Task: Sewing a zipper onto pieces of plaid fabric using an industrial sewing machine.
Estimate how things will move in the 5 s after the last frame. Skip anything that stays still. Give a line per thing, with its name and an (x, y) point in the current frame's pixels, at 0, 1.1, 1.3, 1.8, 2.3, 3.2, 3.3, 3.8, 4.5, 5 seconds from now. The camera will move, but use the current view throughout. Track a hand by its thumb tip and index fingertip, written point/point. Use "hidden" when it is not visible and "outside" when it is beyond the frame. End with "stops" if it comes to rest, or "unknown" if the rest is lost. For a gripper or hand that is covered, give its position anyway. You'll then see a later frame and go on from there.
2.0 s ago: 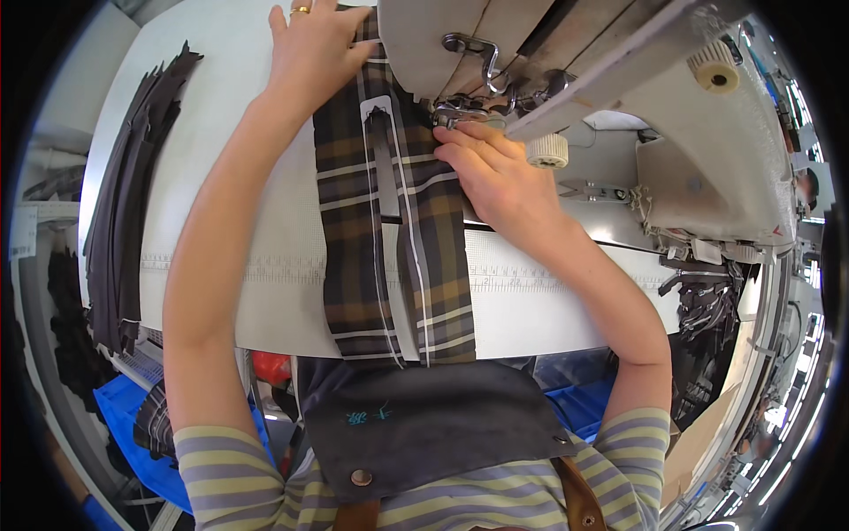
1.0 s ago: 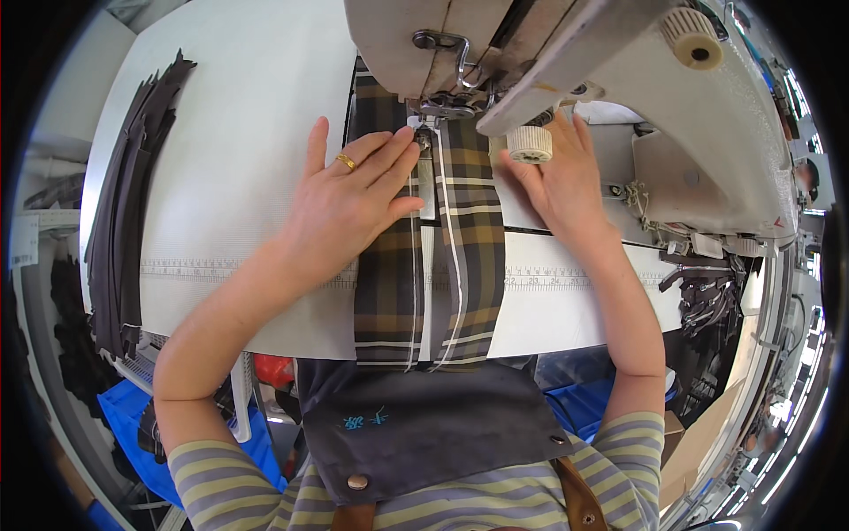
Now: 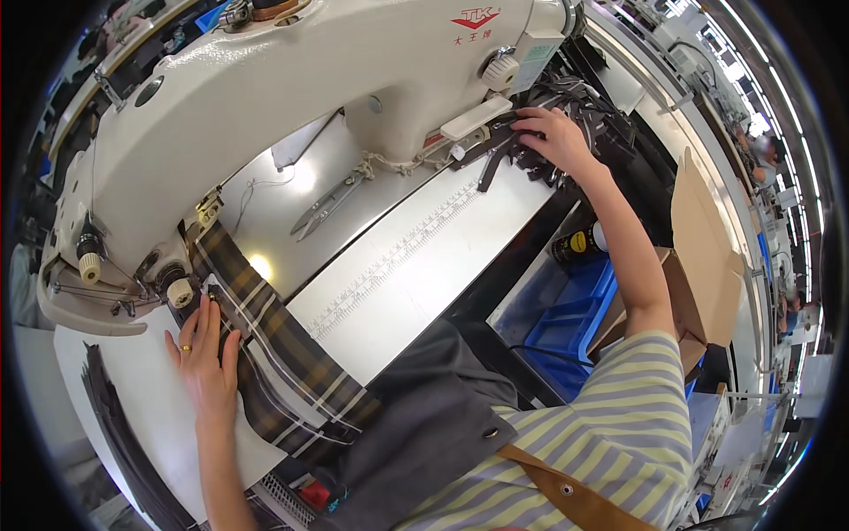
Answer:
plaid fabric panel with slot: (276, 356) (273, 364) (273, 364) (273, 364) (282, 365) (278, 365) (276, 364) (278, 364) (289, 337) (291, 328)
brown zipper with metal teeth: hidden (330, 338) (311, 393) (280, 361) (284, 344) (272, 348) (271, 348) (274, 348) (287, 331) (288, 324)
left hand: (233, 337)/(209, 305) (373, 450)/(385, 438) (340, 442)/(359, 414) (293, 415)/(310, 416) (225, 318)/(216, 302) (220, 330)/(217, 305) (221, 330)/(217, 306) (222, 331)/(218, 304) (125, 399)/(117, 389) (107, 427)/(103, 432)
right hand: (527, 130)/(519, 121) (323, 262)/(289, 256) (314, 376)/(270, 379) (264, 294)/(222, 300) (258, 285)/(238, 286) (246, 294)/(228, 296) (245, 294)/(227, 296) (248, 293)/(228, 294) (254, 288)/(232, 284) (254, 285)/(232, 280)

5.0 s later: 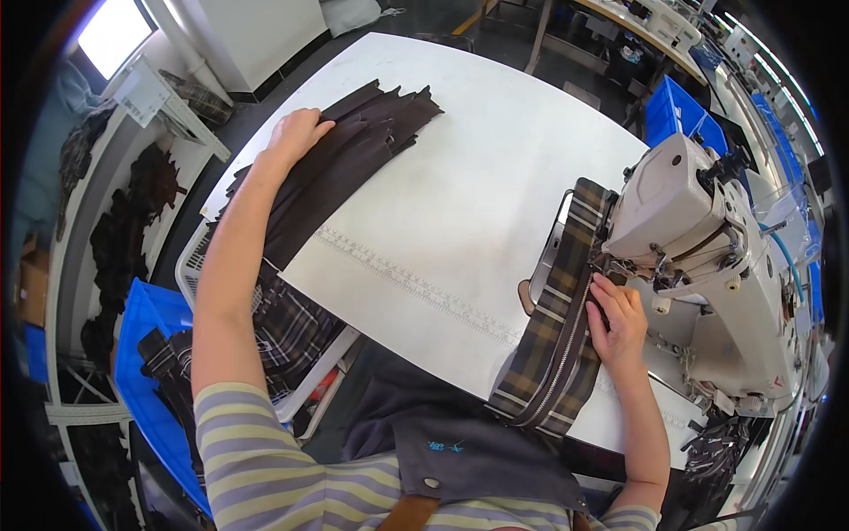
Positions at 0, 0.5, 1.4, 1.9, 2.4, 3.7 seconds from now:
plaid fabric panel with slot: (557, 345) (552, 350) (528, 350) (564, 365) (563, 371) (560, 375)
brown zipper with metal teeth: (572, 348) (568, 353) (553, 353) (554, 351) (554, 349) (549, 356)
dark brown fabric strip: hidden (299, 107) (449, 355) (530, 343) (527, 340) (521, 345)
left hand: (326, 120)/(313, 113) (286, 127)/(305, 109) (425, 343)/(476, 331) (547, 284)/(579, 272) (545, 283)/(576, 277) (535, 289)/(570, 282)

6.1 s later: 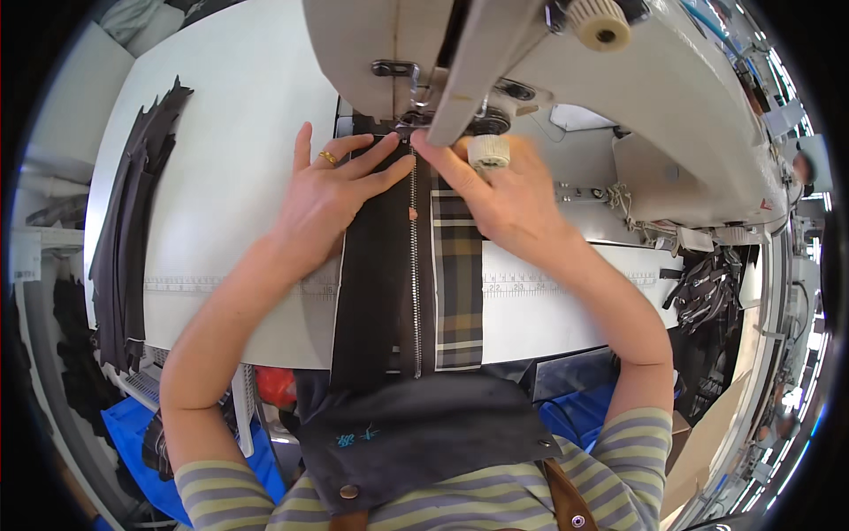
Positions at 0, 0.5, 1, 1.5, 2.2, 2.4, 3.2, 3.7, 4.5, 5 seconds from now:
plaid fabric panel with slot: (451, 265) (448, 266) (451, 264) (451, 266) (450, 266) (452, 276) (454, 278) (451, 291) (448, 272) (448, 264)
brown zipper with metal teeth: (414, 263) (415, 262) (417, 264) (415, 262) (426, 258) (429, 268) (427, 270) (420, 283) (416, 269) (414, 264)
dark brown fabric strip: (373, 265) (374, 268) (376, 267) (374, 265) (375, 261) (377, 270) (377, 274) (380, 284) (379, 272) (381, 275)
left hand: (352, 202)/(407, 155) (387, 207)/(405, 160) (374, 203)/(406, 164) (347, 185)/(403, 151) (357, 354)/(385, 326) (359, 356)/(385, 333) (373, 371)/(389, 342) (365, 373)/(390, 340) (363, 369)/(389, 345) (361, 265)/(372, 226)
right hand: (466, 178)/(439, 157) (465, 162)/(469, 130) (446, 187)/(454, 140) (437, 205)/(425, 170) (445, 367)/(428, 360) (429, 374)/(416, 357) (440, 372)/(426, 360) (434, 386)/(422, 382) (439, 362)/(411, 343) (437, 369)/(409, 353)

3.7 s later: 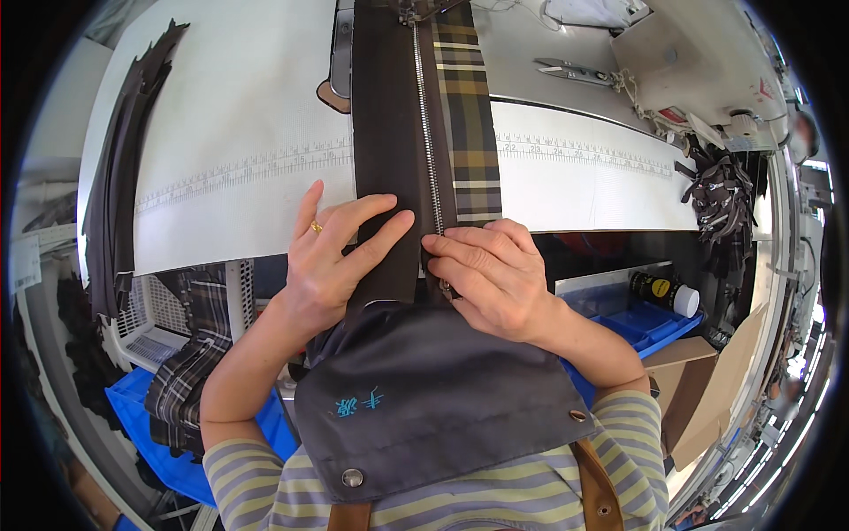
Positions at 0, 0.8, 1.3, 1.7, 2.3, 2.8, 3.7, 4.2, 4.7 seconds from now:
plaid fabric panel with slot: (464, 153) (459, 135) (458, 133) (460, 126) (459, 103) (452, 59) (419, 113) (418, 104) (416, 88)
brown zipper with metal teeth: (430, 149) (424, 135) (422, 135) (425, 133) (425, 110) (420, 67) (416, 36) stops
dark brown fabric strip: (386, 149) (385, 141) (387, 149) (388, 137) (391, 114) (390, 88) (378, 24) (378, 19) (372, 8)
left hand: (372, 256)/(399, 213) (370, 255)/(399, 220) (366, 136)/(376, 97) (389, 105)/(389, 66) (384, 96)/(393, 61) (383, 87)/(395, 58) (389, 86)/(408, 47) (384, 73)/(403, 50) (387, 49)/(402, 36)
right hand: (453, 274)/(439, 261) (456, 245)/(423, 214) (455, 254)/(422, 228) (459, 256)/(427, 230) (449, 248)/(425, 206) (447, 202)/(427, 155) (437, 93)/(418, 63) (445, 90)/(424, 68) (467, 47)/(463, 43)

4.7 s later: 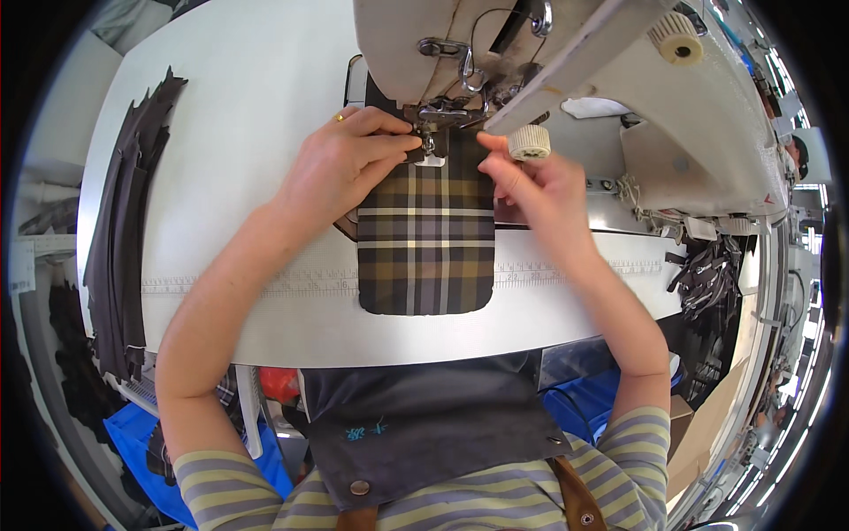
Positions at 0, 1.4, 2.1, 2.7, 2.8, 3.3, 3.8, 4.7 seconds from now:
plaid fabric panel with slot: (427, 206) (424, 209) (423, 192) (426, 184) (424, 183) (424, 186) (424, 185) (422, 195)
left hand: (398, 156)/(416, 141) (398, 159)/(409, 144) (405, 135)/(405, 128) (400, 134)/(404, 130) (401, 131)/(403, 126) (405, 137)/(406, 133) (403, 140)/(406, 137) (389, 164)/(404, 155)
right hand: (482, 164)/(478, 153) (437, 164)/(435, 146) (434, 267)/(426, 239) (434, 261)/(424, 238) (432, 264)/(421, 241) (433, 266)/(422, 242) (428, 263)/(417, 240) (461, 180)/(425, 157)

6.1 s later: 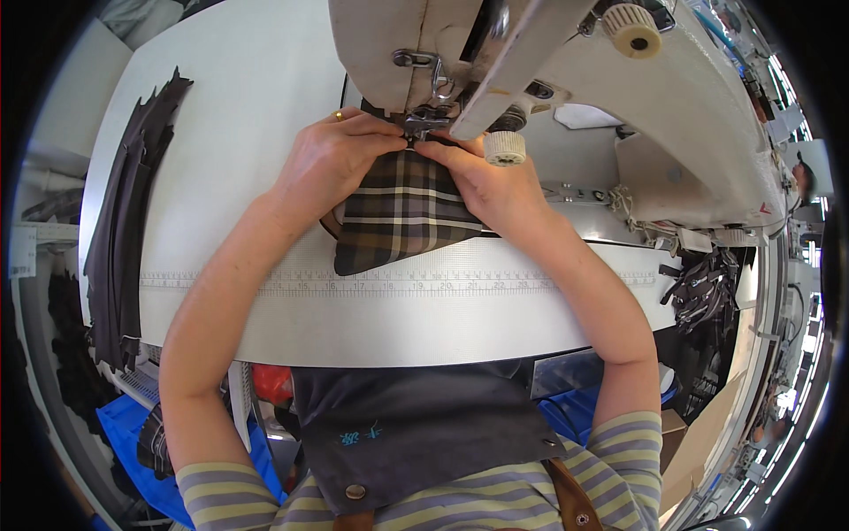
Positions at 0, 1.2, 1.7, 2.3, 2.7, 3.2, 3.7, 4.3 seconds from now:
plaid fabric panel with slot: (411, 186) (409, 180) (404, 178) (401, 171) (292, 68) (280, 279) (444, 266) (441, 297)
brown zipper with metal teeth: hidden hidden hidden hidden hidden (276, 311) (473, 284) (479, 317)
dark brown fabric strip: (379, 112) (370, 110) (367, 113) (296, 63) (267, 44) (307, 328) (502, 282) (515, 323)
left hand: (370, 151)/(395, 143) (366, 150)/(390, 141) (369, 149)/(390, 143) (408, 49)/(399, 29) outside (263, 410)/(285, 386) (469, 366)/(490, 293) (405, 226)/(414, 181)
right hand: (458, 168)/(428, 148) (787, 221)/(774, 209) (771, 242)/(765, 231) (532, 184)/(542, 156) (525, 184)/(532, 152) (416, 273)/(401, 204) (471, 131)/(485, 113) (467, 276)/(467, 268)

